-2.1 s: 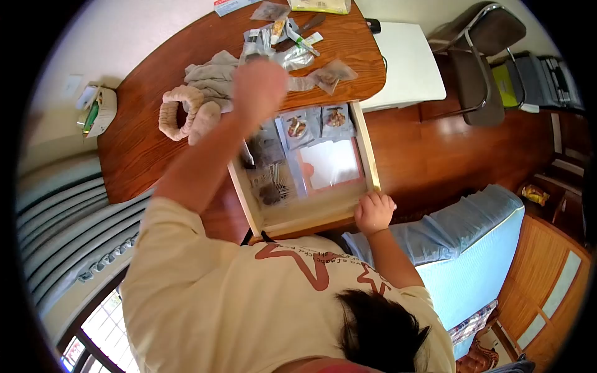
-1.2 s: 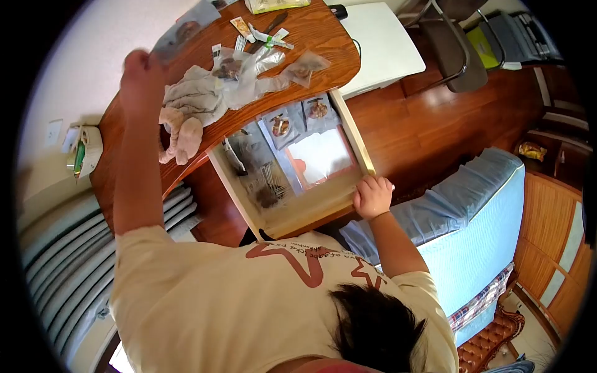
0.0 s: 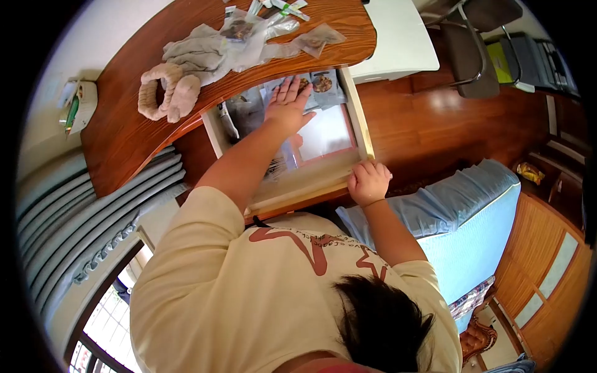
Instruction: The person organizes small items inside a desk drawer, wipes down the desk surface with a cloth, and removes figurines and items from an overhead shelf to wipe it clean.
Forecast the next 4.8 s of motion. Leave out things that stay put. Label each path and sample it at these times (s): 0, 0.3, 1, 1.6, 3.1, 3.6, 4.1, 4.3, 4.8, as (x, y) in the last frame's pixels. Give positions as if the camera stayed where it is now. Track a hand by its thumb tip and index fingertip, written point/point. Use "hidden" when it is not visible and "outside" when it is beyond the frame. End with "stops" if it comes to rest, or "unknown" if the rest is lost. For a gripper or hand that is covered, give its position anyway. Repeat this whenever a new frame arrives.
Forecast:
blue-gray printed sachet: (250, 110) (250, 110) (254, 114) (321, 134) (330, 127) (330, 135) (346, 133) (346, 114) (325, 84)
blue-gray printed sachet: hidden (242, 106) (242, 106) (242, 106) (253, 115) (295, 94) (313, 91) (323, 93) (304, 91)
left hand: (312, 113)/(309, 85) (294, 181)/(295, 172) (242, 225)/(248, 219) (246, 224)/(253, 218) (262, 122)/(243, 105) (305, 94)/(300, 91) (319, 112)/(320, 88) (322, 115)/(320, 86) (287, 126)/(277, 99)
right hand: (354, 174)/(355, 172) (350, 171)/(350, 168) (261, 130)/(259, 131) (337, 133)/(336, 137) (317, 153)/(330, 132) (328, 158)/(342, 131) (341, 157)/(359, 132) (342, 140)/(357, 114) (309, 103)/(316, 80)

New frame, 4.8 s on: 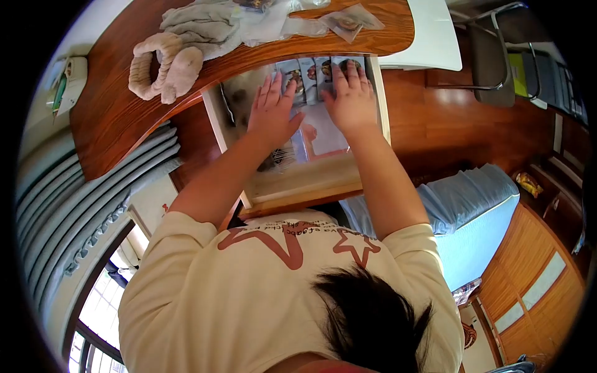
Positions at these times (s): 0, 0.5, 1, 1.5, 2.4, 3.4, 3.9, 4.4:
clear bag of brown pieces: (350, 21) (350, 21) (356, 12) (284, 161) (312, 165) (352, 113) stops
small clear bag with dark item: hidden (261, 107) (261, 107) (261, 107) (261, 107) (259, 102) (318, 120) (325, 116)
left hand: (301, 113)/(292, 81) (246, 158)/(244, 136) (243, 157)/(242, 140) (275, 136)/(282, 133) (295, 164)/(296, 162) (258, 119)/(256, 113) (314, 126)/(313, 131) (313, 115)/(306, 112)
right hand: (329, 90)/(340, 66) (325, 90)/(331, 65) (362, 24)/(356, 7) (288, 189)/(275, 160) (341, 175)/(341, 172) (360, 182)/(364, 175) stops

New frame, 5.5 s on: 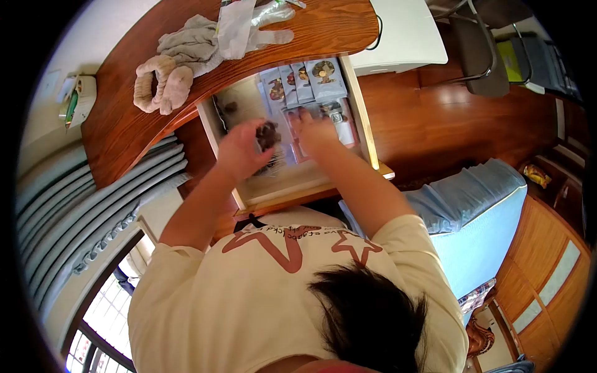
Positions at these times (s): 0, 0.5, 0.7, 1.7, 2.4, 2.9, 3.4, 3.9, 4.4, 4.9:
small clear bag with dark item: (300, 121) (335, 160) (333, 160) (337, 162) hidden hidden hidden hidden hidden (324, 161)
clear bag of dark dried pieces: (268, 135) (294, 120) (296, 118) stops
small clear bag with dark item: (231, 107) (231, 107) (231, 107) (243, 124) (314, 158) (329, 166) (339, 157) hidden hidden hidden
clear bag of dark brown lumps: (255, 164) (255, 164) (255, 164) (255, 164) (255, 164) (255, 164) (255, 164) (275, 161) (299, 158) (337, 134)
left hand: (269, 150)/(263, 121) (297, 142)/(299, 127) (299, 145)/(306, 130) (244, 133)/(236, 106) (311, 169)/(314, 148) (325, 175)/(324, 168) (329, 169)/(327, 160) (269, 158)/(261, 147) (284, 153)/(281, 148) (301, 147)/(302, 140)
right hand: (302, 136)/(297, 118) (342, 171)/(338, 149) (342, 170)/(338, 148) (337, 174)/(338, 152) (347, 158)/(336, 146) (345, 163)/(336, 149) (349, 165)/(349, 164) (313, 157)/(315, 154) (308, 155)/(311, 152) (330, 162)/(332, 145)

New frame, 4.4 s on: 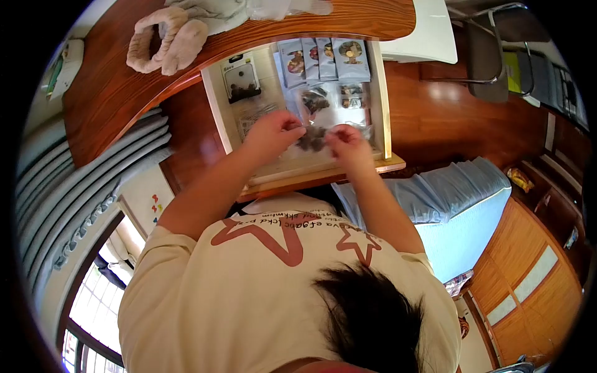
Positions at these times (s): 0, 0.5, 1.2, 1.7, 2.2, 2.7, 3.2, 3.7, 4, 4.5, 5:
clear bag of dark brown lumps: (312, 138) (355, 118) stops
small clear bag with dark item: hidden hidden hidden (262, 108) (274, 121) (315, 146) stops
clear bag of mixed dried pieces: hidden hidden hidden hidden hidden hidden hidden outside outside (321, 42) (320, 116)
left hand: (302, 131)/(297, 126) (319, 126)/(320, 119) (243, 106)/(243, 105) (263, 103)/(263, 101) (267, 115)/(267, 116) (317, 153)/(316, 139) (302, 29)/outside outside outside (294, 93)/(303, 58) (312, 155)/(321, 140)
right hand: (326, 136)/(327, 133) (347, 145)/(351, 128) (356, 145)/(360, 136) (373, 141)/(373, 140) (413, 140)/(397, 135) (404, 138)/(390, 136) (394, 136)/(383, 137) (388, 137)/(380, 139) (389, 140)/(384, 139) (387, 138)/(383, 138) (380, 138)/(377, 138)

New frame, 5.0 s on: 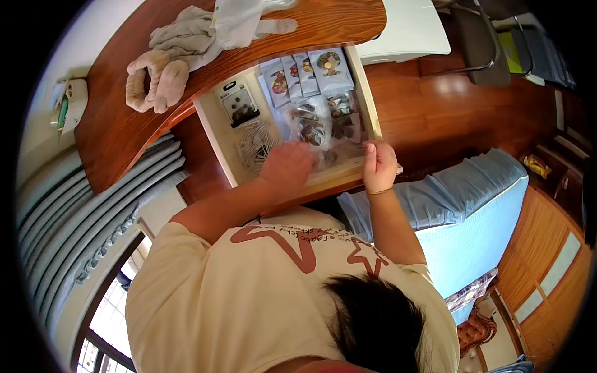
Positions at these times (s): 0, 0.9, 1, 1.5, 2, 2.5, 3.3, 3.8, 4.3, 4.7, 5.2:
black and white carded pack: (238, 103) (235, 98) (235, 97) (323, 140) (337, 122) stops
bunch of white metal curtain hooks: (256, 145) (256, 145) (256, 145) (256, 145) (256, 145) (243, 157) (249, 128) (242, 143) (268, 146) (233, 152) (219, 151)
left hand: (305, 171)/(311, 154) (242, 114)/(238, 102) (243, 112)/(240, 101) (311, 162)/(317, 136) (338, 159)/(344, 143) (213, 205)/(215, 199) (180, 217)/(179, 213) (254, 171)/(258, 166) (246, 170)/(253, 163) (224, 140)/(245, 128) (216, 126)/(229, 117)
right hand: (368, 145)/(367, 145) (366, 145)/(365, 146) (366, 145)/(364, 145) (365, 147)/(365, 147) (366, 147)/(365, 147) (258, 162)/(249, 139) (249, 125)/(254, 115) (249, 140)/(248, 128) (282, 143)/(277, 126) (250, 165)/(243, 149) (264, 171)/(243, 158)

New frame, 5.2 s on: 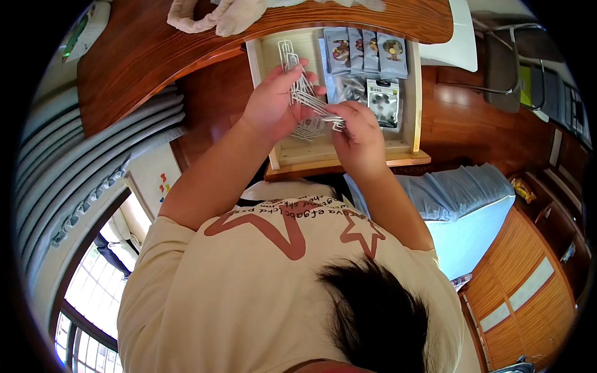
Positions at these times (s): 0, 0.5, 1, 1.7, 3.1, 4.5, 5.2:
bunch of white metal curtain hooks: (305, 91) (301, 92) (291, 95) (284, 84) (254, 84) (275, 47) (276, 50)
left hand: (295, 67)/(307, 64) (290, 80)/(300, 76) (284, 73)/(286, 66) (291, 71)/(293, 60) (271, 77)/(268, 72) (286, 75)/(295, 52) (279, 83)/(286, 61)
right hand: (336, 128)/(328, 108) (322, 100)/(323, 89) (305, 118)/(302, 107) (287, 85)/(295, 69) (291, 63)/(294, 47) (294, 89)/(302, 84) (297, 62)/(304, 57)

